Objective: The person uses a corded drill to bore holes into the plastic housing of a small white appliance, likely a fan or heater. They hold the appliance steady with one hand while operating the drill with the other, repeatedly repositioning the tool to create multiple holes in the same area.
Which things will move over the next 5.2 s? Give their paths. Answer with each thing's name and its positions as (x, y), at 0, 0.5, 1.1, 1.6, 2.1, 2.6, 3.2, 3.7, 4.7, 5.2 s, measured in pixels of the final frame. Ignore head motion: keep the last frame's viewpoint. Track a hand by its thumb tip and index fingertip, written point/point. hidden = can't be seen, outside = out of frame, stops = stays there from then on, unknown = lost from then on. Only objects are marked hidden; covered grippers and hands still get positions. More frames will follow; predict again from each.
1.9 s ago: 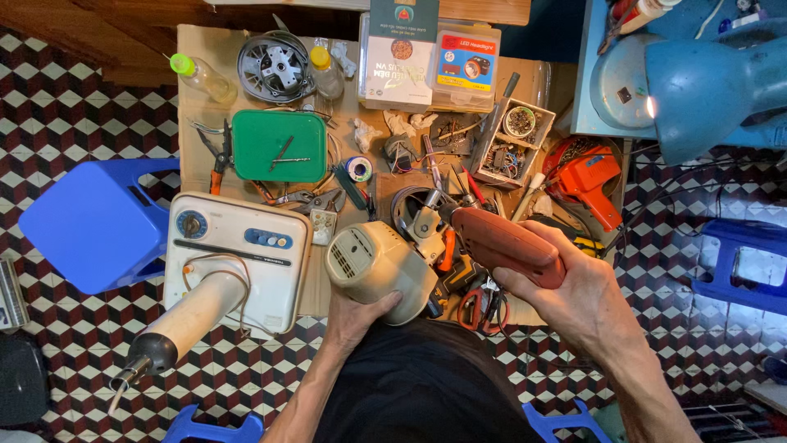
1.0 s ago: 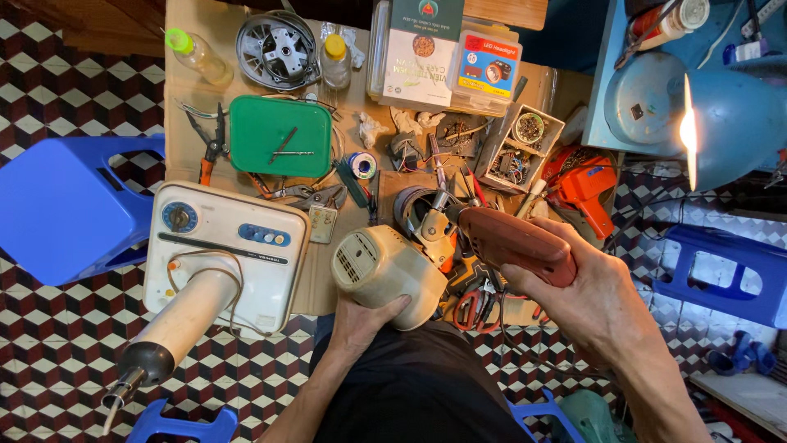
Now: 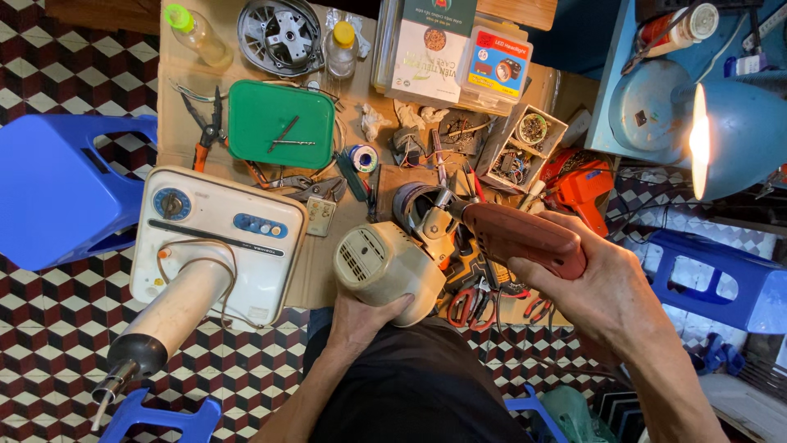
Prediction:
red-brown corded drill: (521, 239) (521, 230) (526, 247) (524, 248) (522, 244) (524, 239) (522, 228) (525, 233) (530, 256) (534, 237)
left hand: (411, 301)/(371, 258) (411, 299)/(366, 255) (409, 295)/(375, 255) (409, 294)/(383, 258) (408, 297)/(382, 259) (409, 298)/(371, 256) (409, 299)/(368, 256) (408, 298)/(370, 256) (405, 296)/(392, 266) (403, 294)/(386, 265)
right hand: (510, 260)/(534, 221) (523, 257)/(542, 222) (521, 273)/(551, 231) (523, 279)/(550, 231) (514, 268)/(543, 226) (516, 262)/(544, 222) (513, 252)/(534, 219) (522, 261)/(547, 220) (531, 278)/(539, 255) (537, 257)/(541, 228)

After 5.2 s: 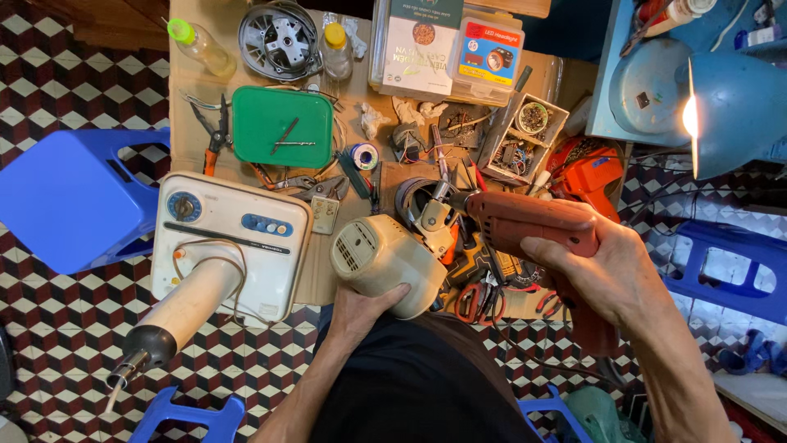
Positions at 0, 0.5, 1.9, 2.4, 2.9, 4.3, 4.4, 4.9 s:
red-brown corded drill: (531, 226) (523, 228) (489, 260) (552, 277) (533, 269) (525, 254) (525, 256) (522, 264)
left hand: (406, 289)/(390, 261) (408, 288)/(393, 261) (416, 290)/(397, 255) (410, 287)/(393, 250) (413, 288)/(381, 244) (407, 287)/(390, 254) stops
right hand: (533, 245)/(539, 217) (517, 250)/(530, 225) (495, 288)/(491, 265) (553, 305)/(563, 271) (536, 301)/(547, 268) (522, 286)/(535, 238) (521, 292)/(538, 242) (520, 298)/(541, 256)

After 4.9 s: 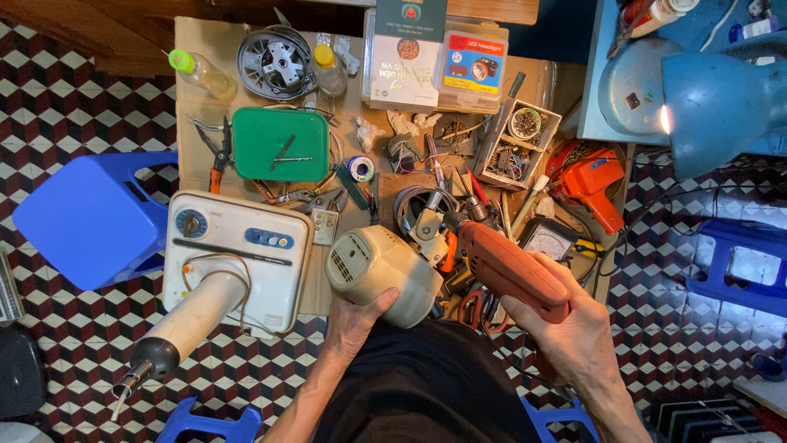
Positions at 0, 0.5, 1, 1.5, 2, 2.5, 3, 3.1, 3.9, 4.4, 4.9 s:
red-brown corded drill: (510, 268) (507, 265) (500, 259) (507, 255) (512, 258) (546, 286) (564, 298) (560, 293) (547, 272) (523, 277) (561, 301)
cream fan motor housing: (385, 273) (384, 274) (382, 272) (381, 273) (386, 272) (409, 286) (441, 287) (437, 287) (446, 276) (442, 287) (455, 290)
left hand: (397, 296)/(381, 260) (396, 295)/(382, 262) (395, 293)/(380, 263) (394, 294)/(379, 263) (384, 293)/(379, 261) (403, 310)/(380, 267) (442, 330)/(407, 277) (437, 332)/(410, 278) (425, 294)/(385, 286) (401, 251)/(372, 268) (446, 288)/(419, 253)
right hand: (508, 303)/(531, 259) (503, 301)/(526, 253) (490, 292)/(509, 244) (505, 289)/(527, 240) (505, 292)/(525, 245) (539, 317)/(572, 278) (557, 329)/(587, 285) (553, 330)/(579, 279) (546, 308)/(568, 269) (516, 308)/(539, 269) (563, 332)/(581, 299)

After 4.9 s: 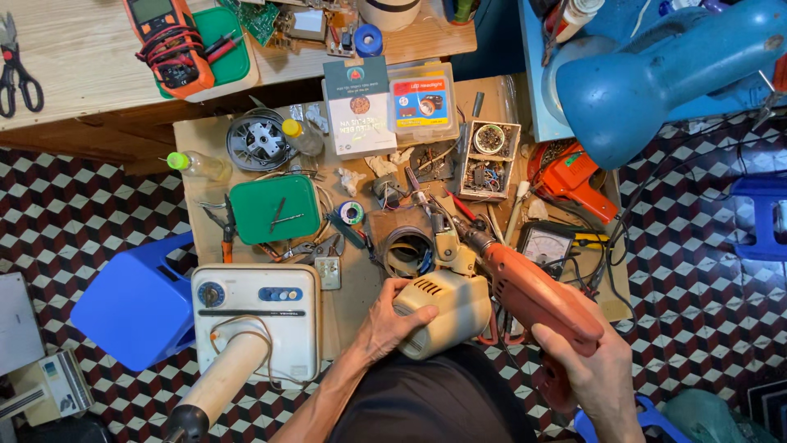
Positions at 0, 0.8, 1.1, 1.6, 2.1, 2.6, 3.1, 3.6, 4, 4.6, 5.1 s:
red-brown corded drill: (539, 302) (497, 304) (478, 303) (475, 297) (475, 290) (471, 287) (470, 285) (467, 285) (467, 285) (449, 285) (426, 274)
cream fan motor housing: (444, 311) (434, 334) (429, 336) (433, 337) (433, 337) (436, 332) (440, 330) (443, 329) (446, 329) (451, 329) (454, 326)
left hand: (432, 311)/(408, 283) (415, 338)/(403, 310) (412, 341)/(408, 315) (401, 306)/(395, 296) (409, 236)/(409, 233) (405, 241)/(404, 237) (410, 239)/(407, 236) stops
right hand: (544, 331)/(559, 296) (495, 336)/(517, 287) (476, 341)/(493, 289) (475, 329)/(494, 284) (468, 324)/(493, 276) (469, 317)/(490, 268) (469, 314)/(492, 264) (469, 317)/(488, 262) (465, 314)/(489, 264) (439, 316)/(472, 257) (420, 310)/(445, 254)

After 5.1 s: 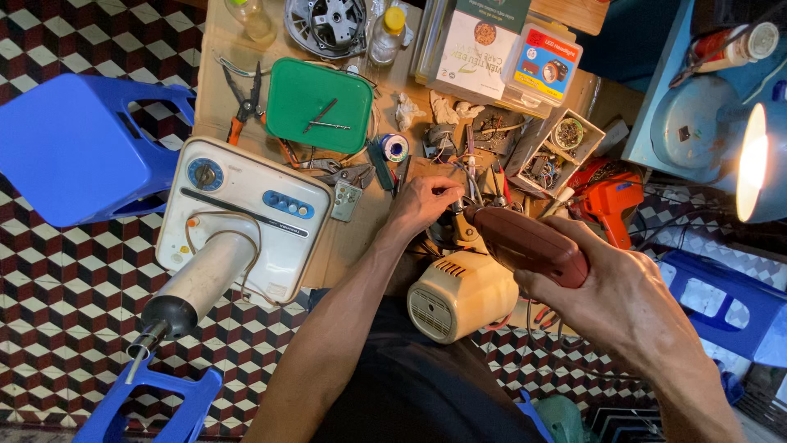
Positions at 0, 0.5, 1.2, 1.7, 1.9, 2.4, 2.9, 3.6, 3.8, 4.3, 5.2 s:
red-brown corded drill: (526, 245) (529, 244) (539, 245) (535, 239) (541, 238) (549, 236) (544, 236) (542, 235) stops
cream fan motor housing: (461, 295) (466, 295) (409, 266) stops
left hand: (460, 192)/(456, 189) (463, 193)/(455, 191) (544, 273)/(528, 202) (536, 256)/(510, 196) (536, 248)/(509, 189) (536, 248)/(510, 191) (532, 253)/(508, 191) stops
right hand: (518, 281)/(545, 231) (526, 279)/(548, 224) (519, 272)/(551, 221) (529, 272)/(552, 225) (537, 265)/(559, 214) (550, 268)/(570, 217) (532, 262)/(557, 217) stops

